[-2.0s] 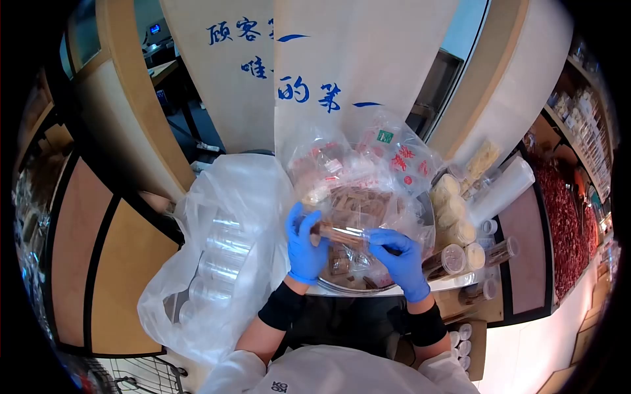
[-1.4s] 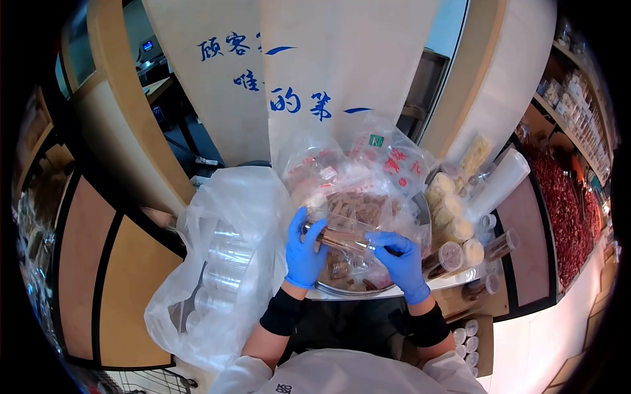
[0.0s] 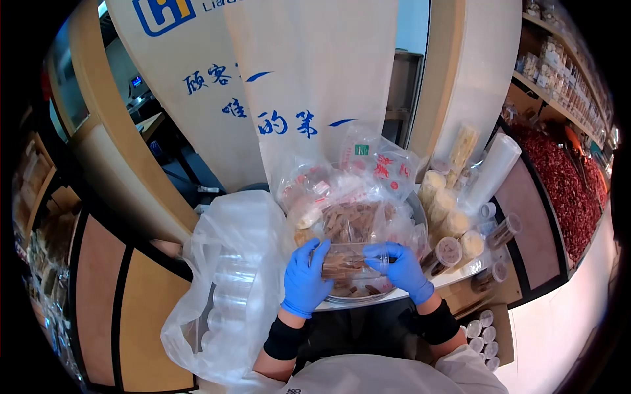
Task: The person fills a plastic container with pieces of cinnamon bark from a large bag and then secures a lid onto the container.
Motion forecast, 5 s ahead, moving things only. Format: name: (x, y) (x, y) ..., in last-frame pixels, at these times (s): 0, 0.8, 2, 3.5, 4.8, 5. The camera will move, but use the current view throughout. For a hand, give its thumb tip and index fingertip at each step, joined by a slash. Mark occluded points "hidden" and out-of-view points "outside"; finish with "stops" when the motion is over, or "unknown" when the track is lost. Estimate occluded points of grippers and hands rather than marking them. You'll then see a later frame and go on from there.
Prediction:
clear plastic jar: (350, 260) (328, 242) (349, 260) (352, 270) (343, 249) (344, 259)
short cinnamon bark piece: hidden (387, 237) (371, 267) hidden hidden hidden
left hand: (329, 271)/(327, 239) (318, 259)/(309, 230) (333, 266)/(329, 241) (328, 269)/(341, 247) (336, 273)/(323, 238) (329, 266)/(323, 237)
right hand: (372, 258)/(369, 249) (397, 237)/(396, 229) (364, 266)/(359, 257) (386, 295)/(359, 260) (405, 256)/(388, 238) (393, 275)/(375, 256)

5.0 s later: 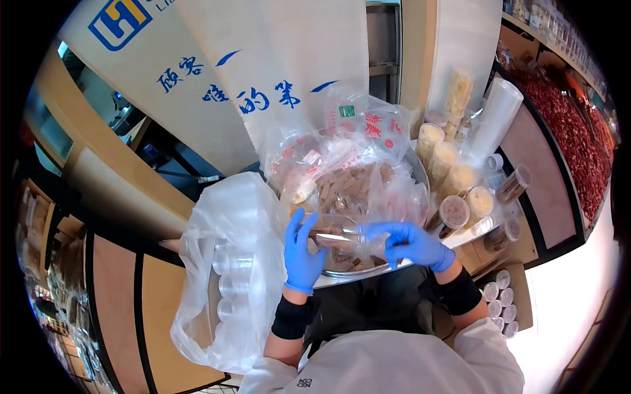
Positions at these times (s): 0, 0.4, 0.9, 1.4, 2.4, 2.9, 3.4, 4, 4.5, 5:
clear plastic jar: (338, 231) (349, 238) (345, 238) (352, 238) (366, 253) (351, 244) (358, 242) (333, 228) (335, 231) (346, 239)
cinnamon bark piece: hidden hidden hidden hidden hidden hidden hidden (419, 220) (401, 226) (392, 237)
left hand: (325, 241)/(312, 211) (334, 246)/(327, 217) (328, 242)/(321, 215) (343, 249)/(332, 216) (349, 260)/(350, 225) (346, 262)/(325, 221) (352, 260)/(330, 222) (338, 245)/(297, 218) (339, 254)/(299, 222) (345, 255)/(311, 225)
right hand: (391, 246)/(369, 226) (383, 270)/(349, 246) (383, 264)/(356, 244) (389, 260)/(359, 239) (397, 276)/(366, 252) (388, 270)/(363, 240) (391, 275)/(362, 248) (409, 212)/(402, 197) (401, 218)/(389, 218) (394, 238)/(378, 224)

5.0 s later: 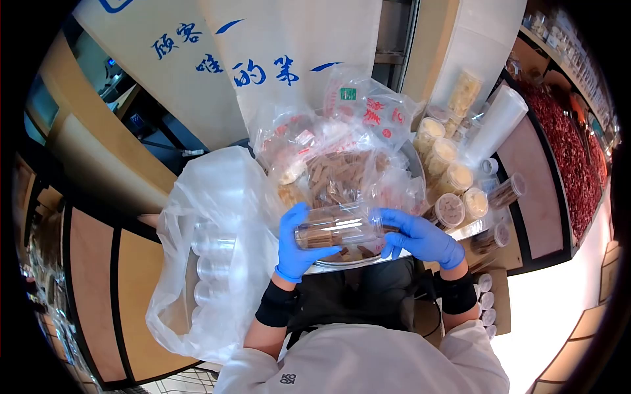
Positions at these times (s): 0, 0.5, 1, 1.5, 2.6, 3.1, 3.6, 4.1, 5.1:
clear plastic jar: (338, 228) (343, 230) (345, 234) (348, 237) stops
cinnamon bark piece: (388, 230) (366, 237) (352, 237) (352, 240) hidden hidden hidden hidden hidden
left hand: (335, 244)/(302, 209) (338, 249)/(312, 217) (339, 252)/(318, 219) stops
right hand: (391, 232)/(375, 214) (376, 236)/(370, 225) (364, 241)/(363, 226) (363, 247)/(360, 234) (389, 251)/(368, 238) (384, 251)/(360, 245) (382, 258)/(359, 253) (369, 253)/(351, 246) (375, 248)/(356, 245)

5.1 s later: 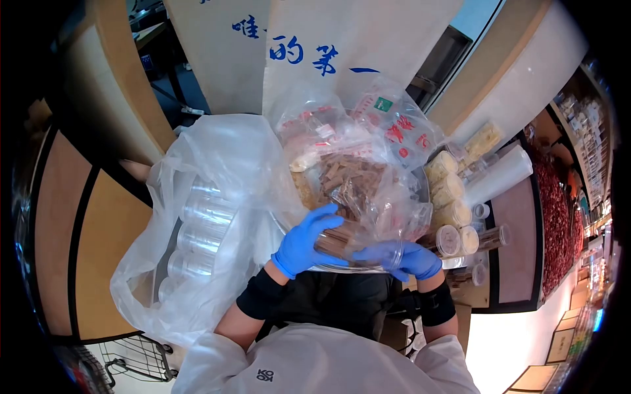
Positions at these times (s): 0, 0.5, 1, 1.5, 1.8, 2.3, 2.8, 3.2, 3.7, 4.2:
clear plastic jar: (358, 244) (343, 205) (351, 208) (347, 206) (349, 207) (352, 209) (351, 208) (353, 211) (360, 226) (357, 229)
cinnamon bark piece: hidden hidden hidden hidden hidden (407, 204) (399, 213) (381, 214) (361, 234) (349, 237)
left hand: (343, 257)/(341, 217) (340, 225)/(311, 181) (342, 227)/(319, 185) (341, 225)/(314, 182) (341, 225)/(316, 183) (342, 228)/(319, 185) (342, 228)/(320, 187) (343, 231)/(323, 188) (345, 242)/(335, 198) (343, 242)/(336, 198)
right hand: (386, 260)/(365, 252) (357, 258)/(357, 250) (354, 249)/(349, 245) (358, 254)/(356, 245) (382, 250)/(372, 241) (411, 201)/(409, 185) (405, 206)/(406, 195) (398, 213)/(394, 204) (398, 232)/(371, 223) (394, 244)/(364, 223)

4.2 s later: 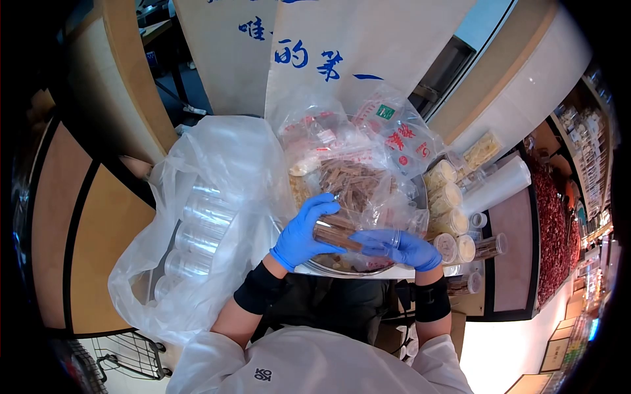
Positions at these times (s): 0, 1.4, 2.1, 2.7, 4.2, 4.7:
clear plastic jar: (356, 234) (344, 215) (346, 213) (343, 209) (339, 207) (342, 213)
cinnamon bark piece: hidden hidden hidden (374, 247) (379, 226) (351, 224)
left hand: (341, 247)/(337, 204) (328, 228)/(325, 192) (330, 224)/(322, 179) (323, 216)/(321, 179) (322, 215)/(314, 177) (328, 223)/(325, 185)
right hand: (392, 250)/(363, 229) (387, 222)/(371, 216) (339, 261)/(334, 255) (376, 257)/(376, 246) (383, 234)/(379, 224) (365, 233)/(354, 222)

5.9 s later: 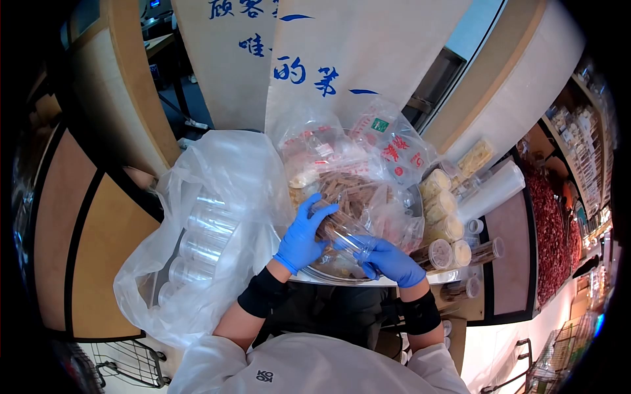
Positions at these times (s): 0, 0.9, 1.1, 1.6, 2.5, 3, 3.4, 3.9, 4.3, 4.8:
clear plastic jar: (344, 232) (332, 211) (332, 212) (332, 213) (331, 211) (332, 210) (334, 216) (334, 214) (338, 216) (340, 220)
cinnamon bark piece: hidden hidden hidden hidden hidden hidden hidden hidden (404, 219) (342, 227)
left hand: (331, 242)/(336, 206) (316, 219)/(310, 185) (315, 220)/(313, 186) (317, 220)/(315, 187) (319, 218)/(317, 186) (318, 219)/(318, 187) (325, 221)/(319, 190) (320, 224)/(318, 190) (321, 224)/(319, 190) (325, 228)/(328, 195)
right hand: (356, 253)/(341, 235) (382, 233)/(380, 232) (377, 227)/(376, 224) (363, 227)/(373, 221) (340, 241)/(346, 231) (337, 237)/(340, 226) (337, 248)/(338, 239) (350, 251)/(348, 240) (401, 218)/(406, 215) (352, 227)/(349, 222)

